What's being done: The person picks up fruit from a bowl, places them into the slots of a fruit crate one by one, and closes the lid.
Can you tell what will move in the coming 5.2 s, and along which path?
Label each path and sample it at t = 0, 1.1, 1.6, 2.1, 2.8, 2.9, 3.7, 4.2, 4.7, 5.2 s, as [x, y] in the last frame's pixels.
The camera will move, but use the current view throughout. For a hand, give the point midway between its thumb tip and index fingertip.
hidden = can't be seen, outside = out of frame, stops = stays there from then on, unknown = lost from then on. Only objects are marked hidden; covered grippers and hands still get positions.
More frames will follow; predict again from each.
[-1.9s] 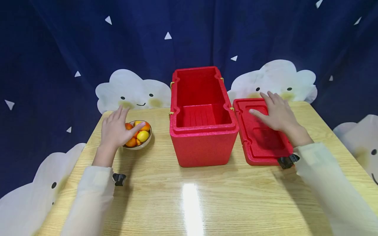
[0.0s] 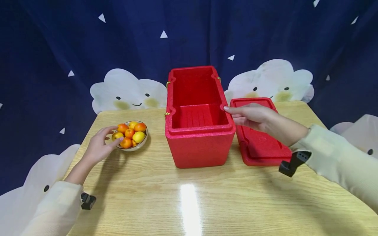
small yellow lemon: [118, 137] [118, 137] [118, 137] [119, 136] [118, 131] [118, 128] [142, 112] [152, 103] [159, 93] [173, 80]
left hand: [122, 132] [122, 134] [121, 136] [121, 135] [120, 129] [121, 126] [144, 110] [155, 102] [161, 92] [175, 79]

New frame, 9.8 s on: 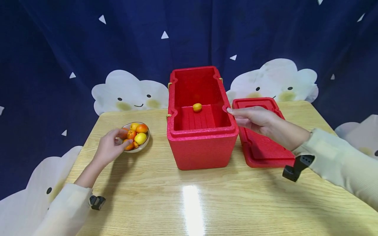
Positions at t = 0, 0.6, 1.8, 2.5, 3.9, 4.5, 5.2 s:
small orange tangerine: [129, 145] [128, 143] [131, 138] [142, 130] [154, 102] [163, 87] [178, 70]
left hand: [131, 137] [131, 142] [134, 137] [147, 127] [158, 100] [167, 86] [182, 69]

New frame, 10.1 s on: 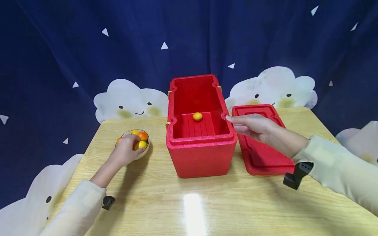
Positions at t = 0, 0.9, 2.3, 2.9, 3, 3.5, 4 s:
small yellow lemon: [141, 146] [144, 141] [154, 120] [158, 108] [159, 107] [165, 95] [177, 81]
left hand: [143, 146] [147, 140] [156, 119] [160, 107] [162, 106] [168, 95] [178, 79]

